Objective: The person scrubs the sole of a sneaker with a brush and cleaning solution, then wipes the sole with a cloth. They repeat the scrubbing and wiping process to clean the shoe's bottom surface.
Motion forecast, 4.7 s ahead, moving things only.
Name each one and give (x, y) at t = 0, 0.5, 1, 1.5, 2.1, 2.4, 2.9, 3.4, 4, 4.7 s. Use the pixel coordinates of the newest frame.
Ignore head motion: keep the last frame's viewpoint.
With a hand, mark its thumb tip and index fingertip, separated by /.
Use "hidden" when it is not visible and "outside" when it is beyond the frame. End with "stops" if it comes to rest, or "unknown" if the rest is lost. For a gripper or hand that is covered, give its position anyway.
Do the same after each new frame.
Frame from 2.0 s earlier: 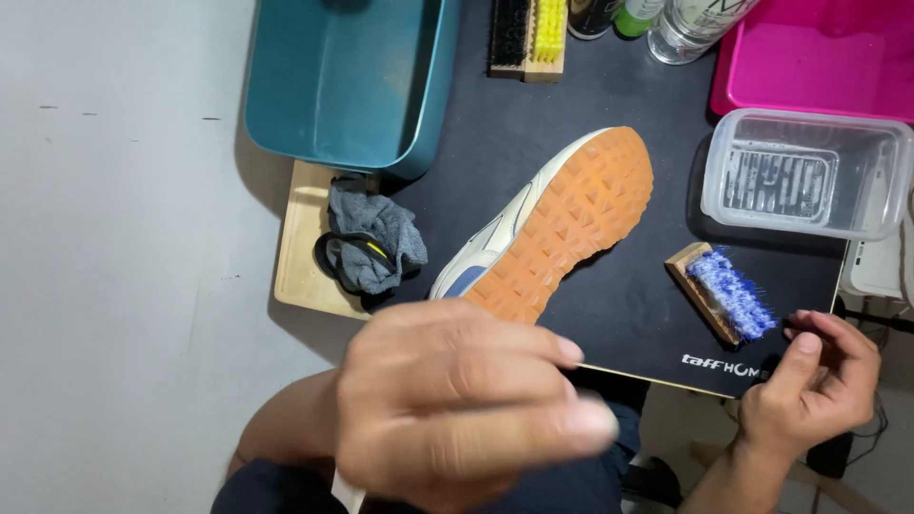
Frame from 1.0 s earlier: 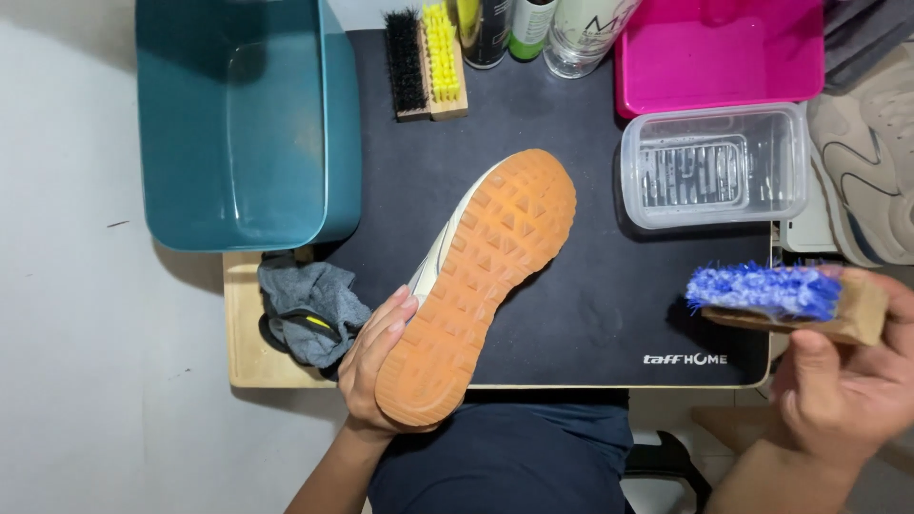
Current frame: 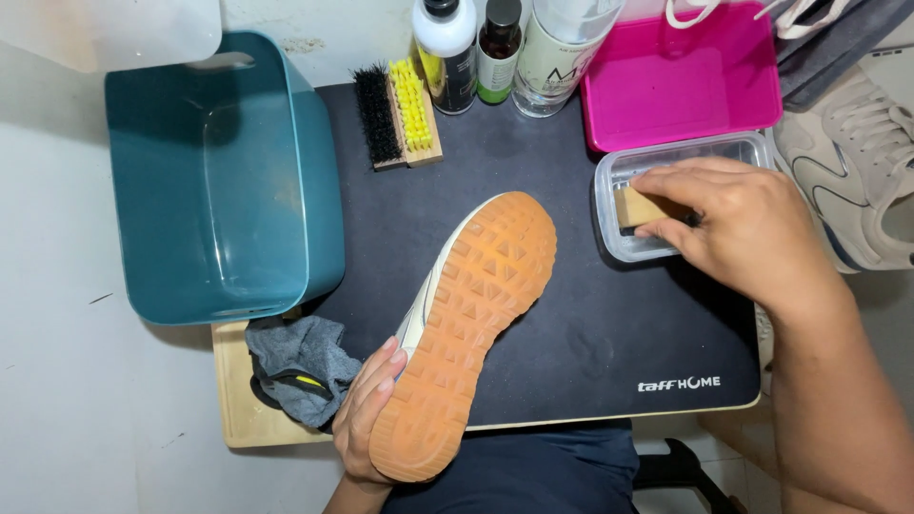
white sneaker with orange sole: (463, 326) (463, 327) (461, 331) (463, 336) (463, 335) (463, 334) (452, 338) (427, 340) (424, 336) (453, 334)
wooden brush with blue bristles: (650, 206) (654, 205) (693, 187) (797, 187) (799, 188) (802, 188) (832, 196) (808, 216) (485, 297) (575, 313)
left hand: (403, 424)/(387, 384) (402, 427)/(390, 384) (405, 426)/(388, 384) (411, 441)/(388, 389) (451, 441)/(390, 387) (448, 440)/(390, 389) (441, 463)/(372, 395) (434, 447)/(338, 401) (392, 443)/(350, 394) (431, 344)/(427, 323)
right hand: (635, 228)/(640, 183) (643, 225)/(642, 184) (698, 207)/(702, 159) (813, 201)/(876, 147) (827, 189)/(871, 141) (827, 189)/(867, 137) outside/(851, 122) outside/(847, 157) (530, 282)/(500, 238) (637, 282)/(571, 290)

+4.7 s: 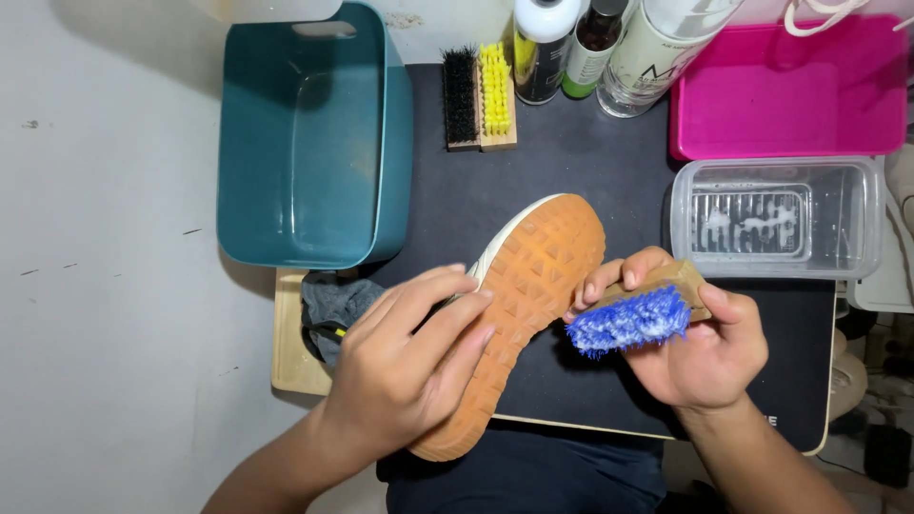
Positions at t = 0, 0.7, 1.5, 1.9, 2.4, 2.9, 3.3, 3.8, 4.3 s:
white sneaker with orange sole: (503, 314) (503, 314) (503, 314) (503, 314) (503, 314) (487, 315) (486, 334) (475, 331) (478, 329)
wooden brush with blue bristles: (638, 310) (641, 325) (636, 323) (627, 323) (618, 320) (610, 328) (587, 391) (500, 317) (536, 269)
left hand: (482, 320)/(482, 299) (526, 220)/(529, 234) (479, 195)/(458, 223) (442, 219)/(483, 189) (466, 302)/(470, 268) (464, 413)/(411, 355) (457, 442)/(413, 387) (433, 453)/(408, 381) (427, 449)/(407, 375)
right hand: (706, 294)/(631, 291) (704, 313)/(627, 304) (697, 315)/(621, 306) (689, 316)/(615, 307) (681, 312)/(608, 307) (675, 319)/(599, 313) (604, 442)/(580, 369) (490, 355)/(502, 297) (517, 279)/(536, 237)

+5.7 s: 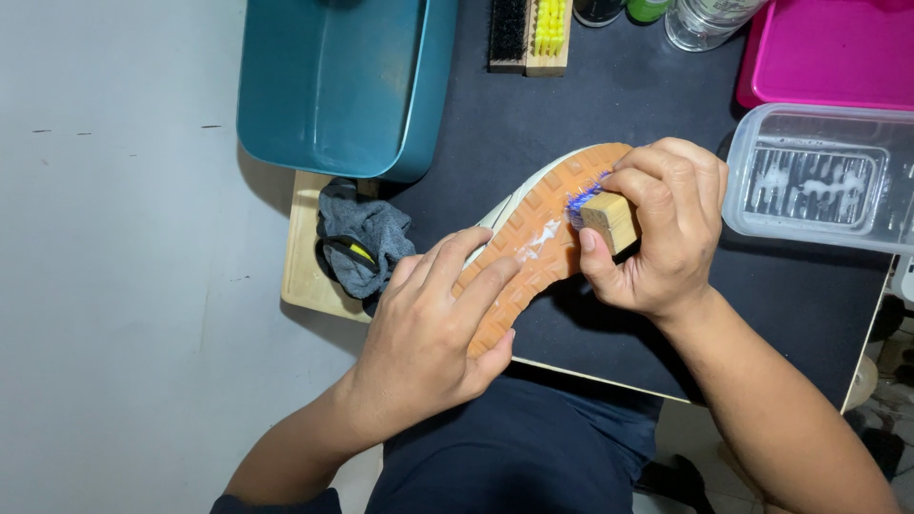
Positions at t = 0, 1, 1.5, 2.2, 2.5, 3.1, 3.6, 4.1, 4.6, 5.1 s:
white sneaker with orange sole: (531, 243) (529, 242) (530, 241) (505, 258) (496, 255) (501, 262) (497, 267) (509, 259) (524, 250) (525, 251)
wooden brush with blue bristles: (606, 214) (600, 212) (602, 212) (488, 343) (564, 220) (441, 358) (428, 373) (719, 228) (894, 160) (800, 183)
left hand: (509, 333)/(515, 264) (499, 323)/(522, 272) (508, 321)/(504, 289) (451, 350)/(423, 277) (466, 349)/(419, 271) (404, 320)/(423, 282) (408, 333)/(424, 285) (470, 363)/(420, 266) (502, 342)/(443, 267) (505, 345)/(445, 266)
right hand: (585, 229)/(611, 183) (584, 227)/(610, 182) (585, 225)/(611, 180) (457, 421)/(456, 386) (545, 221)/(582, 188) (394, 450)/(395, 418) (399, 451)/(398, 433) (819, 204)/(719, 205) (870, 192)/outside (805, 214)/(814, 150)

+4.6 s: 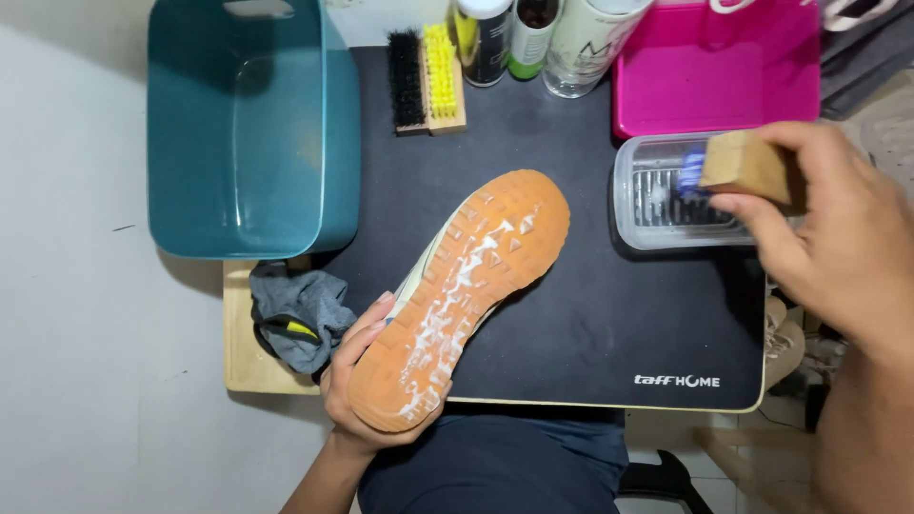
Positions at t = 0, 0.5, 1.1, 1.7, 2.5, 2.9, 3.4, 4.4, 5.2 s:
white sneaker with orange sole: (456, 294) (460, 294) (461, 294) (448, 301) (442, 297) (428, 299) (424, 292) (409, 300) (411, 328)
wooden brush with blue bristles: (735, 170) (676, 195) (680, 193) (777, 158) (720, 230) (444, 333) (410, 362) (426, 330) (410, 283)
left hand: (449, 388)/(378, 327) (452, 390)/(380, 326) (454, 390)/(381, 325) (443, 395)/(362, 341) (435, 394)/(360, 330) (430, 392)/(345, 337) (375, 393)/(353, 337) (387, 383)/(355, 337) (376, 401)/(357, 344)
right hand: (725, 197)/(765, 139) (686, 220)/(680, 167) (688, 216)/(679, 167) (766, 193)/(818, 122) (707, 271)/(744, 191) (474, 334)/(438, 306) (348, 453)/(381, 365) (391, 352)/(416, 294) (378, 303)/(393, 257)

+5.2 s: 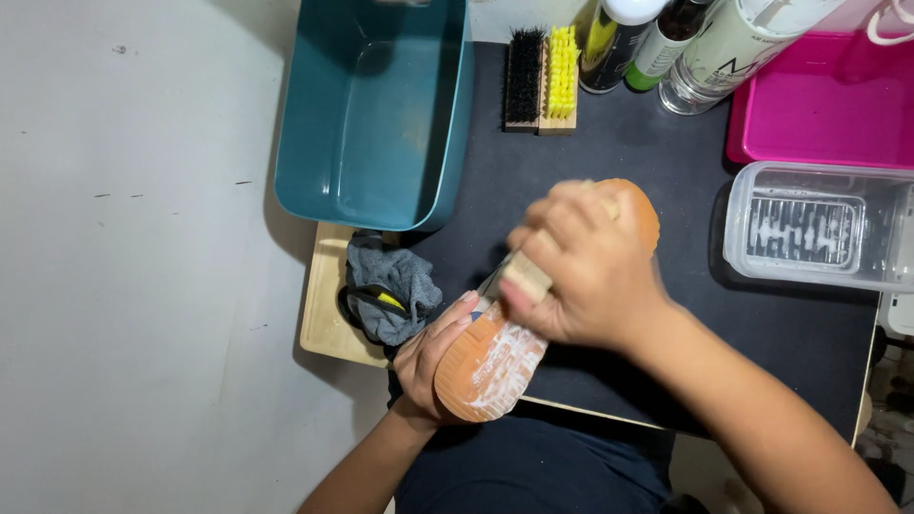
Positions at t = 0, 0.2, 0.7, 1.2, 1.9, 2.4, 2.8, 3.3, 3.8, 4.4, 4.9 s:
white sneaker with orange sole: (521, 314) (511, 317) (538, 289) (544, 294) (537, 294) (538, 293) (521, 307) (511, 308) (499, 324) (508, 314) (526, 299)
wooden brush with blue bristles: (531, 270) (538, 260) (597, 214) (612, 207) (509, 388) (514, 372) (552, 285) (550, 248) (503, 272) (549, 259) (595, 212)
left hand: (480, 378)/(464, 321) (487, 370)/(463, 322) (485, 368)/(464, 318) (493, 379)/(468, 325) (459, 354)/(461, 322) (466, 349)/(461, 322) (478, 373)/(463, 324) (480, 369)/(456, 314) (478, 368)/(457, 315) (474, 375)/(460, 321) (484, 371)/(459, 319)
right hand: (499, 284)/(516, 242) (505, 276)/(536, 226) (570, 211)/(592, 189) (586, 202)/(608, 186) (441, 490)/(451, 446) (445, 478)/(452, 416) (520, 286)/(550, 261) (520, 241)/(546, 221) (472, 270)/(498, 243) (520, 261)/(556, 239) (566, 207)/(594, 193)

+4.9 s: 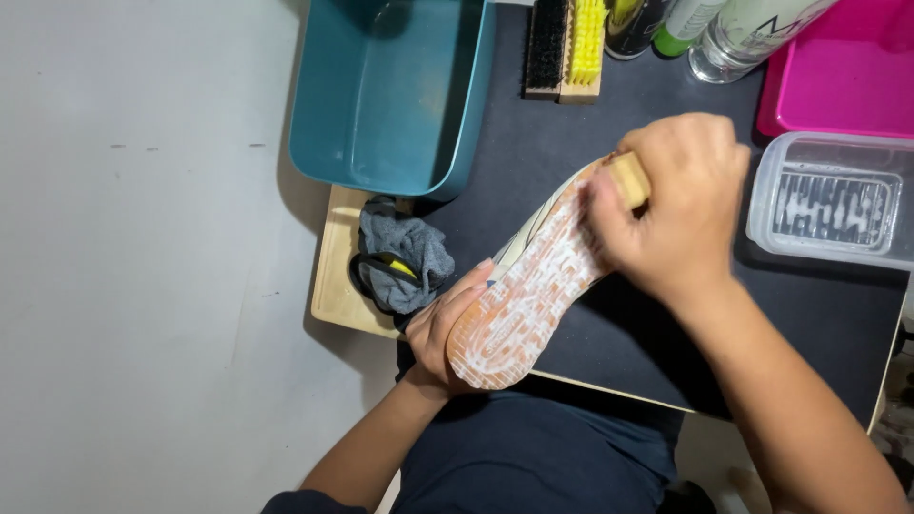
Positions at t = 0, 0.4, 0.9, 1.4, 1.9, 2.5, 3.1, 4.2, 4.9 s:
white sneaker with orange sole: (548, 268) (544, 261) (560, 270) (568, 264) (569, 265) (571, 264) (561, 267) (551, 277) (567, 269)
wooden brush with blue bristles: (626, 181) (578, 295) (676, 245) (750, 212) (756, 218) (551, 351) (625, 272) (586, 267) (740, 256)
left hand: (503, 339)/(479, 287) (493, 333)/(487, 294) (508, 341)/(496, 293) (516, 324)/(493, 285) (519, 326)/(491, 288) (496, 335)/(493, 299) (507, 336)/(491, 292) (506, 345)/(490, 299) (507, 337)/(491, 292)
right hand: (595, 174)/(625, 162) (530, 340)/(543, 288) (716, 264)/(660, 225) (905, 180)/(743, 188) (822, 227)/(735, 195) (518, 401)/(520, 340) (584, 277)/(620, 236) (544, 271)/(583, 230) (864, 233)/(742, 229)

